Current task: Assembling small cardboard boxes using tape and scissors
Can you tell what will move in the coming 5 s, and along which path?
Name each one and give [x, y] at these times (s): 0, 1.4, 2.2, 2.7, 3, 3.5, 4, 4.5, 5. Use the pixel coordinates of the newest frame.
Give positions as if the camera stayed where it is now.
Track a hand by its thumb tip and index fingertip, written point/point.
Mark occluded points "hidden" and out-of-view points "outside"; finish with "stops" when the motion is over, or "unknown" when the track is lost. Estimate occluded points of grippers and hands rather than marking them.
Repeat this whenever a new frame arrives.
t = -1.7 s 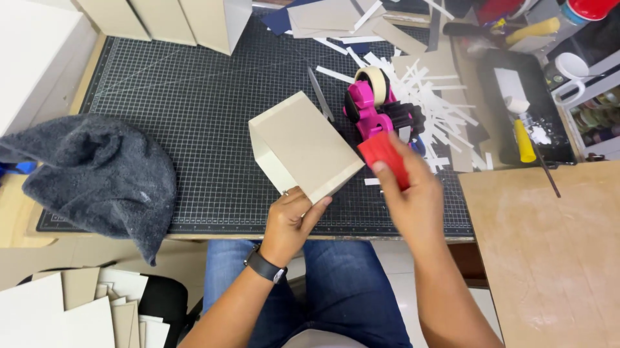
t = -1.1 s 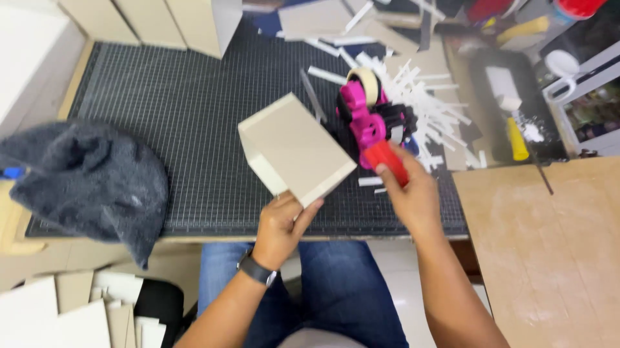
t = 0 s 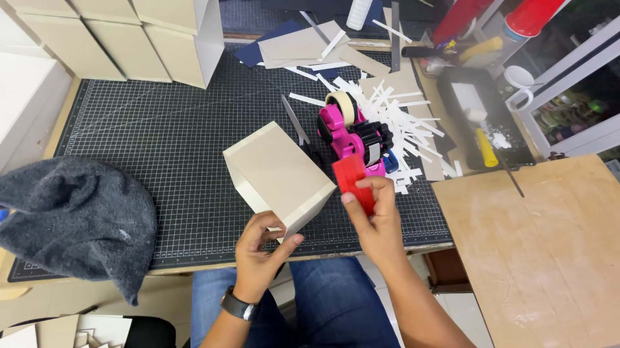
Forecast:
assembled beige cardboard box: [277, 177] [244, 181] [221, 173] [194, 164] [177, 163] [160, 158] [134, 127] [95, 98] [95, 91]
red plastic scraper: [354, 184] [347, 219] [346, 219] [334, 223] [325, 217] [319, 214] stops
dark gray towel: [82, 220] [82, 220] [82, 220] [82, 220] [82, 220] [82, 220] [82, 220] [47, 203] [45, 200]
left hand: [299, 238]/[285, 225] [275, 230]/[276, 238] [264, 219]/[274, 213] [170, 208]/[158, 191] [191, 222]/[92, 190] [228, 200]/[125, 207] [158, 171]/[70, 176] [134, 124]/[14, 127] [131, 151]/[23, 121]
right hand: [348, 198]/[361, 187] [340, 223]/[354, 203] [339, 223]/[353, 203] [332, 227]/[343, 206] [323, 225]/[336, 197] [320, 223]/[328, 197] [320, 221]/[330, 198] stops

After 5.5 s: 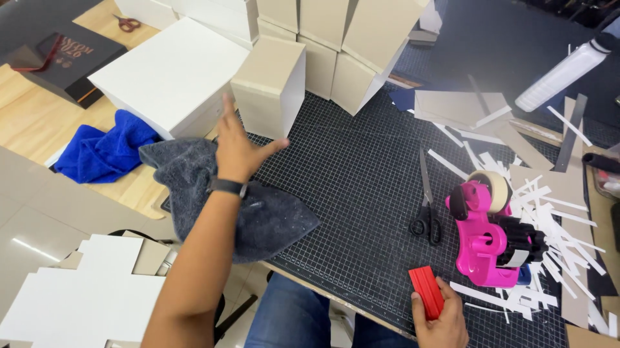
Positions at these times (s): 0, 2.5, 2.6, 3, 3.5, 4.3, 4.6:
red plastic scraper: [426, 292] hidden hidden [521, 333] stops
dark gray towel: [232, 208] [156, 225] [156, 225] [156, 225] [156, 225] [201, 187] [192, 212]
cross-shaped cardboard box blank: [92, 300] [66, 335] [76, 344] outside outside [485, 220] [479, 248]
left hand: [289, 142]/[223, 95] outside outside outside unknown
right hand: [414, 296]/[441, 282] [289, 302]/[295, 271] [255, 313]/[257, 268] outside/[157, 327] [110, 342]/[102, 338] outside outside

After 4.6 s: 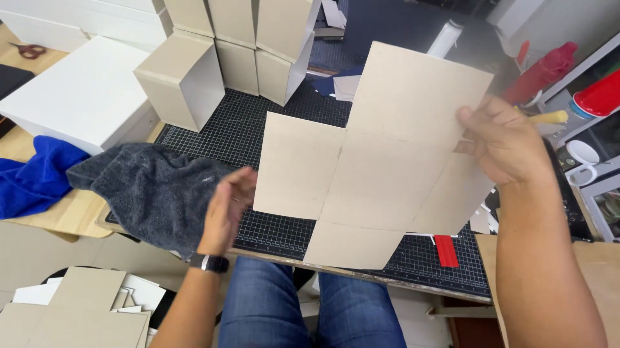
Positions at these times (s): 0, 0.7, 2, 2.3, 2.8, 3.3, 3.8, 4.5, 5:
cross-shaped cardboard box blank: [386, 179] [362, 193] [312, 207] [304, 200] [296, 201] [296, 201] [294, 197] [292, 200] [291, 204]
left hand: [232, 189]/[245, 173] [281, 215]/[291, 223] [143, 217]/[216, 187] [147, 196]/[216, 177] [154, 186]/[219, 164] [155, 186]/[220, 162] [153, 185]/[210, 169] [159, 196]/[213, 174] [150, 204]/[206, 174]
right hand: [463, 112]/[463, 108] [433, 135]/[445, 137] [384, 235]/[388, 239] [371, 246]/[375, 246] [362, 253]/[363, 248] [361, 252]/[362, 249] [365, 250]/[370, 238] [361, 252]/[367, 240] [360, 255]/[367, 241]

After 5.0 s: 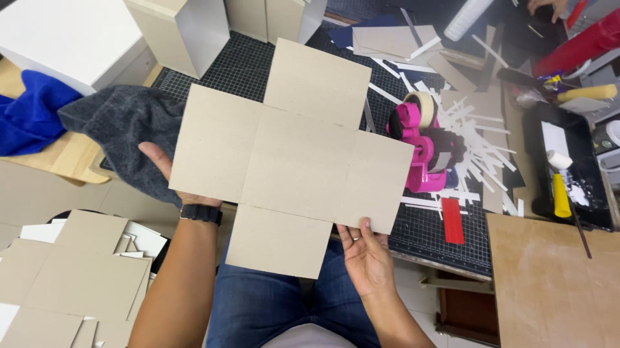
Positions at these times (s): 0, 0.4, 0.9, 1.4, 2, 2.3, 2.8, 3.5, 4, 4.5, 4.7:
cross-shaped cardboard box blank: [297, 164] [323, 155] [381, 153] [346, 165] [337, 169] [333, 167] [350, 169] [354, 168] [360, 164] [348, 161] [350, 161]
thin glue brush: [579, 228] [579, 228] [579, 228] [579, 228] [579, 228] [579, 228] [579, 228] [579, 228] [600, 211] [609, 207] [603, 205]
left hand: [142, 150]/[205, 122] [190, 143]/[199, 117] [318, 220]/[338, 199] [267, 169]/[264, 172] [287, 172]/[284, 157] [289, 187]/[262, 154] [366, 132]/[388, 105] [352, 184]/[385, 168] [359, 181]/[374, 165] [339, 193]/[355, 165] [342, 193]/[358, 165]
right hand: [365, 224]/[374, 210] [395, 208]/[408, 196] [448, 184]/[469, 164] [430, 182]/[435, 167] [377, 204]/[394, 204] [365, 208]/[380, 207] [364, 212]/[379, 201] [537, 229]/[569, 230] outside outside outside/[613, 209]

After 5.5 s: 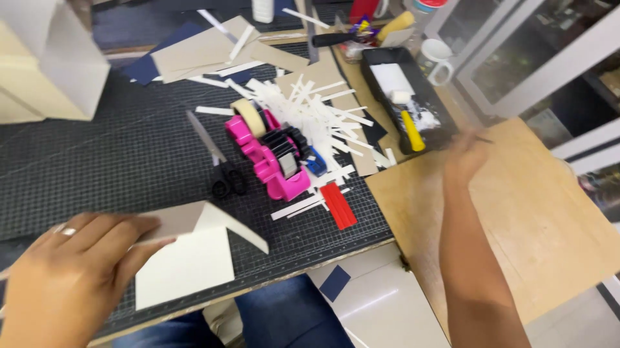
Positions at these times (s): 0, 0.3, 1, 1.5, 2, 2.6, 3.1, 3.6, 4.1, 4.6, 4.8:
cross-shaped cardboard box blank: [174, 242] [152, 254] [127, 277] [127, 278] [135, 274] [138, 270] stops
thin glue brush: [465, 139] [482, 177] [294, 209] [298, 204] [324, 198] [346, 207] [332, 205] [328, 197] [304, 197] [327, 197] [308, 198]
left hand: [167, 241]/[146, 229] [161, 225]/[142, 230] [165, 228]/[128, 240] [164, 228]/[131, 238] stops
right hand: [475, 128]/[459, 135] [478, 157]/[467, 169] [297, 204]/[289, 206] [305, 197]/[296, 202] [336, 188]/[328, 195] [362, 188]/[348, 204] [342, 185]/[323, 203] [340, 179]/[327, 195] [320, 181]/[307, 194] [339, 179]/[324, 195] [325, 184]/[314, 192]

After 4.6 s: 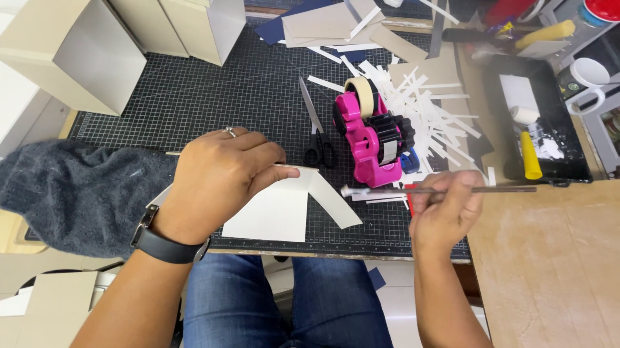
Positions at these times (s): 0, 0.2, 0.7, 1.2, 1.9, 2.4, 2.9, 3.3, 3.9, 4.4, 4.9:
cross-shaped cardboard box blank: [267, 200] [269, 199] [269, 199] [277, 196] [280, 197] [280, 198] [283, 197] [282, 197] [280, 197] [283, 194] [296, 191]
thin glue brush: [439, 190] [416, 186] [429, 185] [446, 204] [444, 216] [465, 223] [457, 226] [469, 226] [459, 229] [506, 228] [587, 190]
right hand: [463, 176]/[439, 188] [444, 177]/[427, 182] [452, 171]/[431, 180] [479, 194]/[451, 203] [474, 209]/[450, 216] [489, 214]/[464, 221] [491, 219]/[463, 226] [500, 222]/[471, 226] [493, 228]/[468, 229] [558, 234]/[523, 232] [588, 175]/[571, 175]

